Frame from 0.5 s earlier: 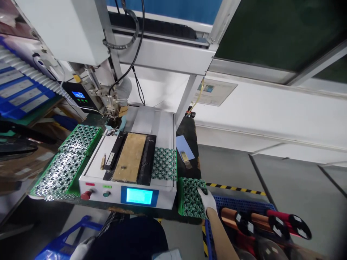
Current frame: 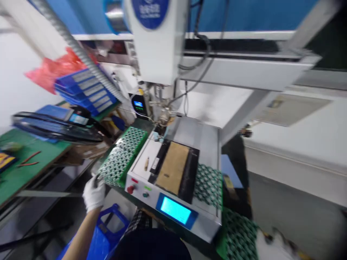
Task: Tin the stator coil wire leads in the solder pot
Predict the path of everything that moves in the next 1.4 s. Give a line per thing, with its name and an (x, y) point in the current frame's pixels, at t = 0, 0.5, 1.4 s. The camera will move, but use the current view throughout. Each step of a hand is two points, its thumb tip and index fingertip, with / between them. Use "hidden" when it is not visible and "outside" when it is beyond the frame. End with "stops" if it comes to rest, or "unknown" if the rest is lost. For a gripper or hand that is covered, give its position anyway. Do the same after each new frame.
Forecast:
green perforated circuit board panel: (208, 185) (206, 181) (178, 160)
left hand: (103, 179)/(99, 176) (108, 160)/(103, 160) (171, 167)/(166, 153)
right hand: (249, 223)/(253, 216) (205, 186)/(201, 177) (181, 152)/(191, 146)

